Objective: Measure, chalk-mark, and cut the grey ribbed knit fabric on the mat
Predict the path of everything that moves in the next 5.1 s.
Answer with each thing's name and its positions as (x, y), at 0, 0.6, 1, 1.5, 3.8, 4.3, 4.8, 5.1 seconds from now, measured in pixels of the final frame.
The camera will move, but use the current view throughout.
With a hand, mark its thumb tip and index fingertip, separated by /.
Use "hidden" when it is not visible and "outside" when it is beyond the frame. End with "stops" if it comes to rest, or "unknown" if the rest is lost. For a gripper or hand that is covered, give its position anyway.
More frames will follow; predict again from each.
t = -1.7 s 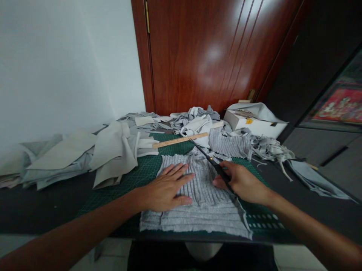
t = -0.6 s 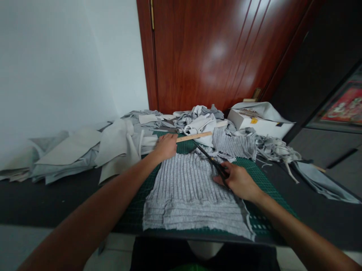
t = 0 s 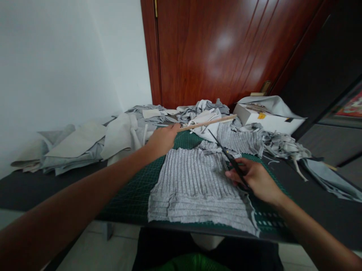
wooden ruler: (199, 125) (204, 184) (204, 187) (204, 182) (199, 183) (199, 183) (199, 183) (196, 194)
black scissors: (232, 160) (258, 162) (257, 160) (248, 159) (233, 150) stops
left hand: (173, 135)/(177, 133) (183, 193)/(192, 181) (174, 198)/(193, 185) (169, 187)/(189, 180) unknown
right hand: (225, 173)/(229, 169) (252, 175)/(253, 168) (255, 172)/(254, 161) (252, 175)/(249, 163) (237, 146)/(233, 142) (232, 138)/(233, 135) (236, 134)/(231, 133) (227, 204)/(227, 195)

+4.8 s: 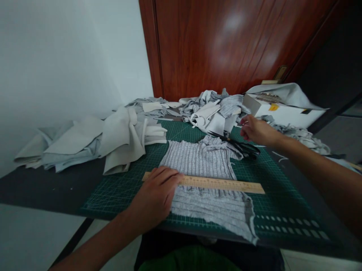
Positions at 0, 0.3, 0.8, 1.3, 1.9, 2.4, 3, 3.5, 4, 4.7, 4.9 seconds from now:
wooden ruler: (199, 182) (196, 195) (211, 171) (196, 180) (193, 184) (195, 185) (197, 187) (196, 186) (196, 193) (193, 195) (192, 195)
left hand: (174, 185)/(186, 179) (173, 200)/(186, 192) (177, 239)/(189, 215) (203, 241)/(201, 208) (200, 240)/(200, 209) (200, 236)/(200, 211) (195, 210)/(200, 193) (180, 196)/(198, 187) (181, 198)/(201, 196) (200, 221)/(200, 198) (202, 226)/(200, 200)
right hand: (244, 128)/(238, 127) (230, 207)/(231, 197) (234, 196)/(244, 205) (211, 193)/(229, 198) (211, 199)/(218, 190) (216, 198)/(219, 191) (225, 186)/(229, 182) (228, 183)/(232, 181) (227, 183)/(232, 180) (227, 183)/(233, 180) (227, 181)/(232, 177)

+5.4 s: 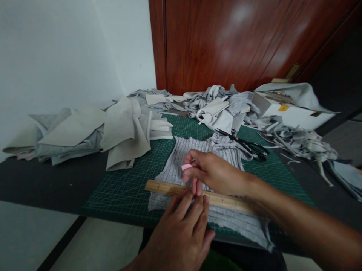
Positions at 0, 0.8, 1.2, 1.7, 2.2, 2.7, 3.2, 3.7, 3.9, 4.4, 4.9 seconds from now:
pink tailor's chalk: (187, 167) (159, 177) (159, 177) (158, 178) (157, 179) (157, 179) (157, 178) (157, 178) (158, 178) (157, 174) (156, 174)
right hand: (182, 173)/(185, 172) (159, 175)/(160, 178) (160, 176)/(161, 179) (158, 179)/(161, 181) (161, 183)/(159, 182) (158, 180)/(159, 183) (157, 178)/(158, 179) stops

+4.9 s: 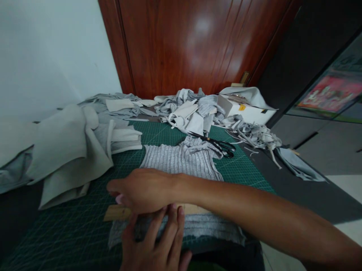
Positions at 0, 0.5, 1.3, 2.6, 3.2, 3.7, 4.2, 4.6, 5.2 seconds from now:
pink tailor's chalk: (119, 199) (124, 201) (126, 203) (128, 201) (143, 202) (156, 201) (165, 198) (164, 201) (187, 198)
left hand: (182, 244)/(185, 215) (182, 266)/(181, 220) (178, 267)/(178, 226) (174, 270)/(178, 225) (175, 266)/(177, 227) (175, 262)/(178, 221) (176, 263)/(178, 222) (176, 251)/(181, 217) (177, 252)/(184, 218)
right hand: (122, 202)/(122, 203) (123, 200)/(125, 204) (130, 202)/(133, 208) (131, 200)/(132, 205) (145, 202)/(153, 208) (160, 202)/(163, 210) (167, 199)/(170, 206) (166, 201)/(169, 209) (189, 199)/(191, 207)

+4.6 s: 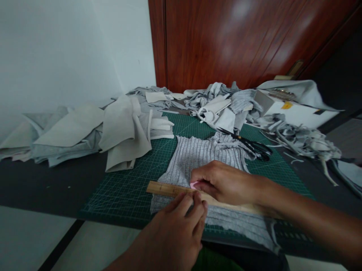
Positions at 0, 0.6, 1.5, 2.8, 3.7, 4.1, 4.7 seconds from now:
pink tailor's chalk: (194, 185) (215, 188) (215, 187) (259, 195) (250, 186) (246, 191) (254, 186)
left hand: (204, 230)/(208, 204) (203, 232)/(210, 205) (209, 238)/(213, 204) (196, 228)/(212, 205) (192, 225)/(211, 204) (184, 219)/(206, 200) (197, 227)/(215, 206)
right hand: (196, 186)/(199, 193) (218, 190)/(219, 197) (219, 190)/(218, 196) (260, 195)/(260, 204) (248, 186)/(248, 189) (248, 192)/(249, 197) (254, 186)/(255, 192)

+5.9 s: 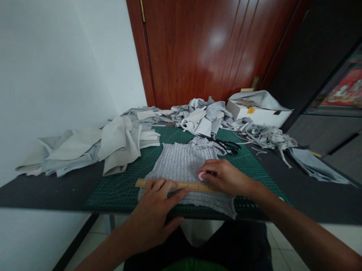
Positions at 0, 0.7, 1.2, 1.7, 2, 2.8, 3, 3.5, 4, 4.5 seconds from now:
pink tailor's chalk: (201, 175) (184, 176) (173, 176) (155, 173) (149, 175) (169, 177) (179, 177) (214, 178) (236, 180) (240, 175)
right hand: (200, 175)/(202, 180) (184, 175)/(185, 178) (173, 176)/(173, 177) (154, 173)/(154, 172) (147, 175)/(148, 174) (170, 177)/(174, 180) (181, 178)/(183, 180) (213, 179)/(219, 183) (234, 179)/(241, 185) (239, 175)/(240, 180)

